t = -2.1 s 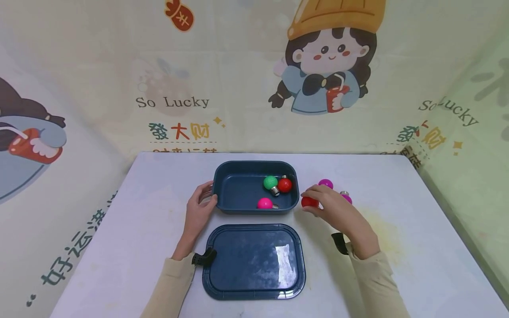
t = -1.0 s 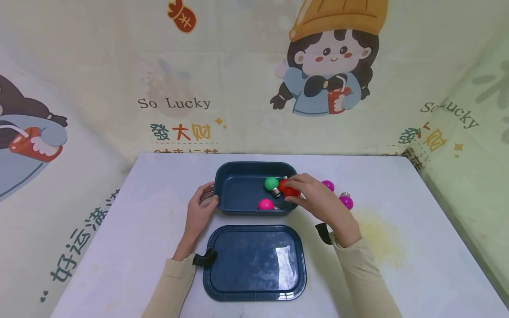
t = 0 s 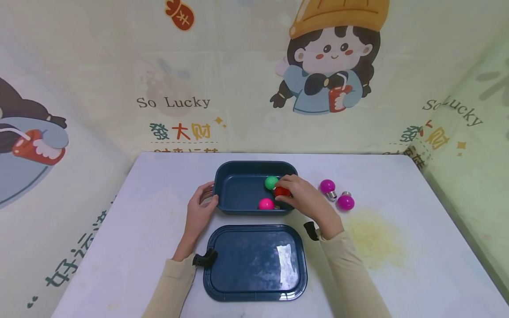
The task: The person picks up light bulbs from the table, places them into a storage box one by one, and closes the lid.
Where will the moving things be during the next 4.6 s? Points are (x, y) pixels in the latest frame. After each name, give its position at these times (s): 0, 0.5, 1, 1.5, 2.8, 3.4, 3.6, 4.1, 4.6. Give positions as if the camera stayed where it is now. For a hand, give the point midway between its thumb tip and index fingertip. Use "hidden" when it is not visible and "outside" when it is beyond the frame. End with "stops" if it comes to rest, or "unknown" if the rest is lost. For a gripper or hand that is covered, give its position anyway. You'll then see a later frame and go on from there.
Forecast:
right hand: (276, 197) (273, 199) (271, 199) (270, 199) (279, 195) (294, 193) (300, 192) (312, 191) (321, 189)

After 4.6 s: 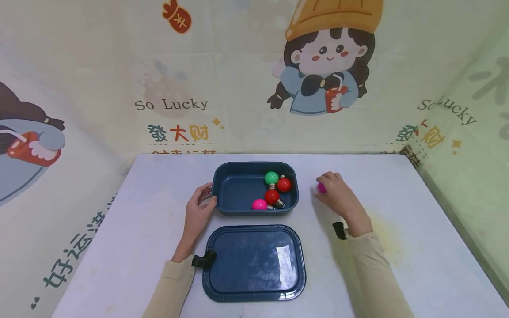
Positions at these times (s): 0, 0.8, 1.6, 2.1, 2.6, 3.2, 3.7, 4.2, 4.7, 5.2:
purple light bulb: (322, 187) (323, 185) (322, 184) (316, 181) (306, 178) (292, 178) (282, 179) (270, 181) (262, 182) (258, 183)
right hand: (319, 189) (325, 188) (323, 187) (317, 184) (306, 181) (292, 181) (282, 183) (269, 185) (261, 186) (256, 186)

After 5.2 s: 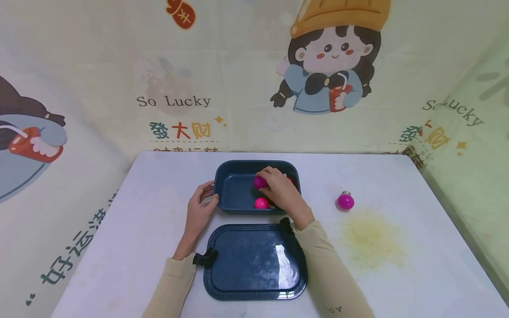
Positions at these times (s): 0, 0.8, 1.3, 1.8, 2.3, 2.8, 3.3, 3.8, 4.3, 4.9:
right hand: (258, 185) (257, 188) (260, 185) (275, 184) (294, 187) (315, 191) (331, 198) (338, 203) (341, 205) (337, 199)

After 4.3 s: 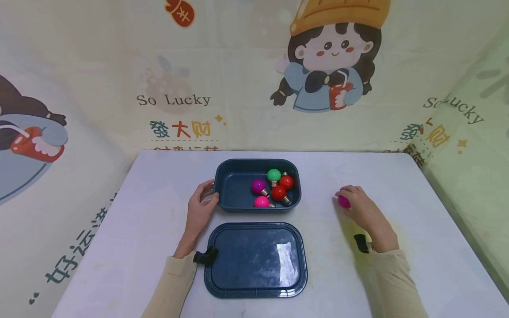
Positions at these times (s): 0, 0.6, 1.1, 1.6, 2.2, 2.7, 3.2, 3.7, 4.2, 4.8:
purple light bulb: (344, 201) (339, 195) (322, 188) (308, 183) (286, 182) (269, 184) (257, 188) (249, 190) (245, 191) (242, 195)
right hand: (341, 204) (337, 198) (318, 191) (302, 186) (281, 184) (263, 186) (251, 191) (243, 194) (238, 194) (236, 198)

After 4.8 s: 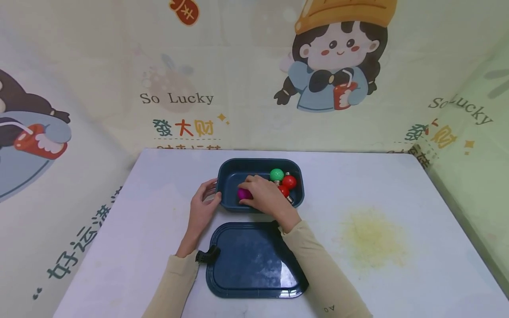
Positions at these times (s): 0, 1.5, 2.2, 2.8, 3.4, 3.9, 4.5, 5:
purple light bulb: (244, 194) (243, 192) (236, 175) stops
left hand: (217, 187) (218, 187) (216, 187) (213, 191) (209, 205) (211, 219) (210, 234) (213, 238)
right hand: (238, 197) (242, 195) (253, 193) (272, 198) (292, 204) (304, 217) (303, 231) (300, 237)

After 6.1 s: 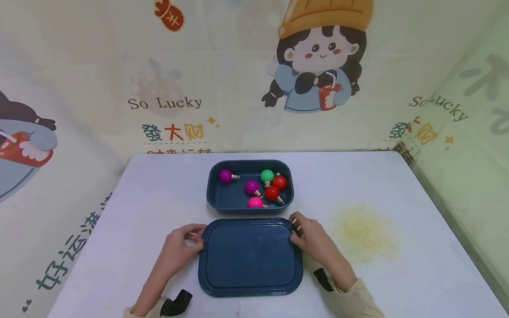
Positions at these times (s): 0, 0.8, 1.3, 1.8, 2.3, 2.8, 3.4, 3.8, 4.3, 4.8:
dark blue box lid: (251, 257) (248, 238) (246, 229) (244, 217) (244, 214) (246, 220) (248, 215) (249, 208) (249, 203) (250, 199)
left hand: (201, 237) (196, 225) (191, 222) (183, 220) (183, 220) (183, 223) (186, 219) (192, 214) (196, 208) (200, 205)
right hand: (291, 231) (293, 215) (295, 216) (299, 213) (302, 211) (304, 209) (304, 208) (303, 200) (300, 198) (296, 197)

